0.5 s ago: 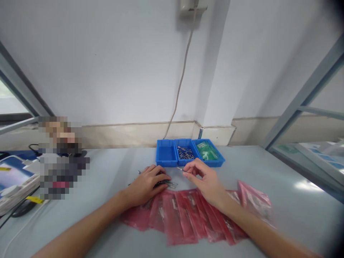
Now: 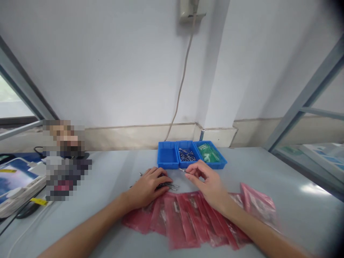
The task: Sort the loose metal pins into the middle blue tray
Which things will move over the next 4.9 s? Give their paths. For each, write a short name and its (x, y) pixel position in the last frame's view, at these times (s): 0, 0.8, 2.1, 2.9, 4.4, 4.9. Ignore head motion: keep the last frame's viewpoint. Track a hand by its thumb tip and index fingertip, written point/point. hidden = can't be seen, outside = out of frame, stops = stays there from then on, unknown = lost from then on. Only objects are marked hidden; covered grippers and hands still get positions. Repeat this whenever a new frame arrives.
small silver metal pin: (182, 170) (187, 166) (187, 166) (181, 175) (186, 172) (188, 162)
right hand: (187, 173)/(187, 174) (191, 168)/(186, 171) (188, 166)/(187, 176) (186, 176)/(191, 181) (188, 171)/(187, 179) (191, 164)/(193, 173)

